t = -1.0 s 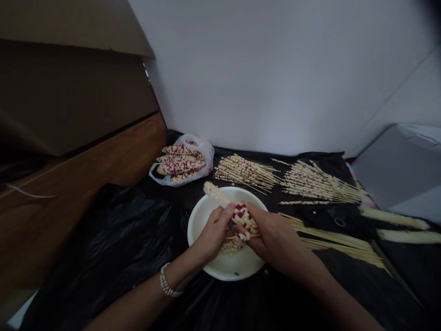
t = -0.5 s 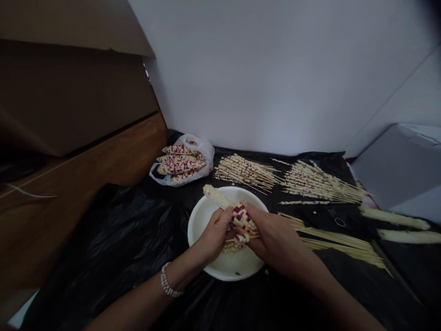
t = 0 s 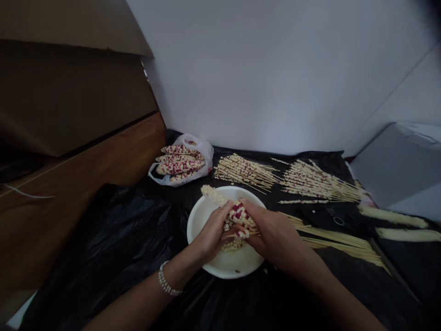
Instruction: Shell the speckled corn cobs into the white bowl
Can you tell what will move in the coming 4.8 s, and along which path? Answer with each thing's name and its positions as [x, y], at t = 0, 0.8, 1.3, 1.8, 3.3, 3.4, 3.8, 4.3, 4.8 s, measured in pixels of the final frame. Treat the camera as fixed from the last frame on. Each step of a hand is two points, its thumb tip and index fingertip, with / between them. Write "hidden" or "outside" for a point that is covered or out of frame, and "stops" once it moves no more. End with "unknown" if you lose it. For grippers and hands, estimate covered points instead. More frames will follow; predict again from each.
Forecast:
thin bamboo skewer: [259, 233] [268, 231] [270, 234] [270, 232] [276, 230] [277, 230] [274, 231] [271, 233] [281, 230]
left hand: [230, 201]/[239, 206] [234, 203]/[242, 210] [229, 202]/[236, 214] [232, 208]/[238, 215] [236, 207]/[235, 221] [236, 209]/[234, 221] [234, 217]/[235, 215] unknown

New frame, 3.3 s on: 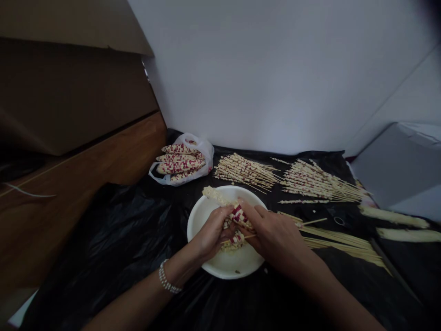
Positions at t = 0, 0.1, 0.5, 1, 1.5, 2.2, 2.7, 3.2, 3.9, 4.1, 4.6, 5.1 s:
thin bamboo skewer: [277, 230] [278, 230] [275, 231] [271, 233] [281, 230] [269, 231] [260, 231] [258, 235] [262, 231] stops
left hand: [236, 206]/[235, 220] [236, 209]/[234, 221] [235, 216]/[235, 215] unknown
right hand: [243, 225]/[238, 201] [245, 225]/[239, 201] [254, 226]/[243, 199] [251, 228]/[242, 203] [245, 225]/[236, 201] [252, 223]/[242, 202] [243, 223]/[240, 212] [243, 223]/[241, 212] [249, 220]/[242, 210] [246, 223]/[242, 214] [245, 224]/[242, 217] [247, 223]/[237, 209]

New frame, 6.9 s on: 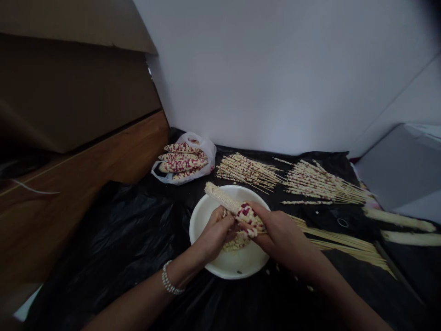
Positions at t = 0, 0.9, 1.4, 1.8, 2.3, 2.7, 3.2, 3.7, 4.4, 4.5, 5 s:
left hand: [240, 220]/[239, 212] [241, 205]/[243, 209] [237, 201]/[245, 207] [239, 215]/[237, 216] [239, 203]/[246, 213] [237, 202]/[242, 212] [239, 209]/[237, 219] unknown

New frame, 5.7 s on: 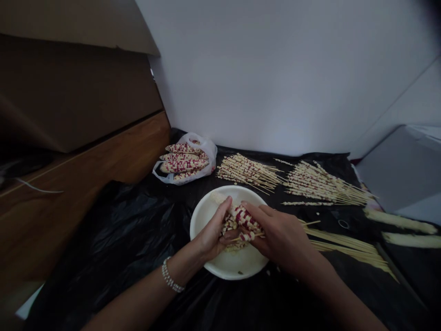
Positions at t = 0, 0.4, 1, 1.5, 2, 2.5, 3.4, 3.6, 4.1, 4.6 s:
partly shelled speckled corn cob: [236, 211] [235, 210] [241, 206] [239, 209] [245, 207] [252, 210] [249, 216] [249, 218] [245, 205] [239, 207]
thin bamboo skewer: [274, 232] [275, 233] [273, 233] [271, 232] hidden hidden [288, 214] [291, 223] [276, 223] [281, 209]
handful of loose corn kernels: [229, 225] [230, 224] [227, 228] [228, 227] [228, 225] [218, 209] hidden hidden hidden hidden
right hand: [253, 230]/[243, 205] [251, 229]/[241, 205] [249, 222]/[246, 206] [248, 227]/[245, 207] [251, 220]/[250, 207] [255, 214]/[259, 211] [270, 220]/[270, 201] [274, 218]/[268, 225] [262, 216]/[250, 210] [256, 203]/[245, 195]

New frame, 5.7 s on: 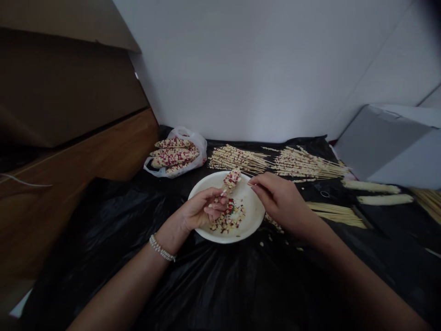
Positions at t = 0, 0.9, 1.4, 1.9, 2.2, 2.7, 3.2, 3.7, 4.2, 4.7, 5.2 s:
thin bamboo skewer: [279, 200] [274, 209] [275, 212] [277, 212] [278, 212] [277, 216] [275, 214] [259, 207] [262, 212] [259, 200] [278, 211]
handful of loose corn kernels: [216, 206] [216, 207] [213, 206] [213, 207] [214, 206] [216, 209] [217, 208] [203, 196] [215, 210] [208, 201] [220, 212]
left hand: [225, 194]/[224, 197] [226, 194]/[234, 191] [224, 194]/[229, 186] [224, 192]/[230, 187] [223, 194]/[228, 188] [230, 197]/[233, 194] [228, 191]/[233, 191] [204, 181]/[208, 178] [221, 190]/[224, 187] [212, 184]/[218, 186] [221, 192]/[231, 193]
right hand: [256, 186]/[248, 189] [259, 206]/[250, 195] [260, 207]/[251, 197] [260, 206]/[250, 196] [261, 207]/[250, 197] [260, 211]/[249, 199] [258, 209]/[249, 197] [254, 209]/[254, 201] [255, 213]/[251, 204] [258, 204]/[258, 197] [260, 207]/[252, 193]

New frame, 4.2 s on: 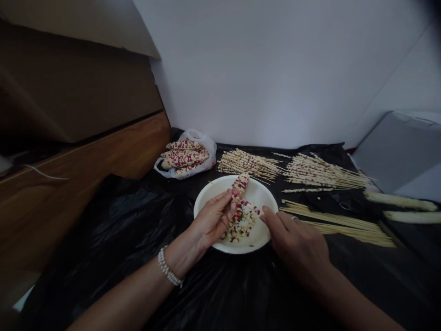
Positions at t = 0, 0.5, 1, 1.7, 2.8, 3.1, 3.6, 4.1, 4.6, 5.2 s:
thin bamboo skewer: [277, 220] [272, 206] [295, 220] [295, 220] [291, 216] [292, 216] [291, 218] [289, 217] [290, 217] [292, 220]
handful of loose corn kernels: [224, 214] [217, 204] [230, 217] [229, 212] [229, 214] [221, 209] [227, 215] [224, 209] stops
left hand: [231, 193]/[235, 190] [222, 186]/[228, 189] [232, 195]/[242, 197] [234, 194]/[245, 198] [242, 199]/[238, 212] [223, 193]/[230, 192] [231, 199]/[243, 199] [233, 199]/[236, 192] [230, 196]/[234, 187] [232, 195]/[233, 187]
right hand: [268, 220]/[264, 210] [272, 211]/[271, 203] [274, 214]/[266, 199] [271, 217]/[264, 203] [272, 211]/[268, 200] [273, 210]/[269, 200] [270, 214]/[266, 203] stops

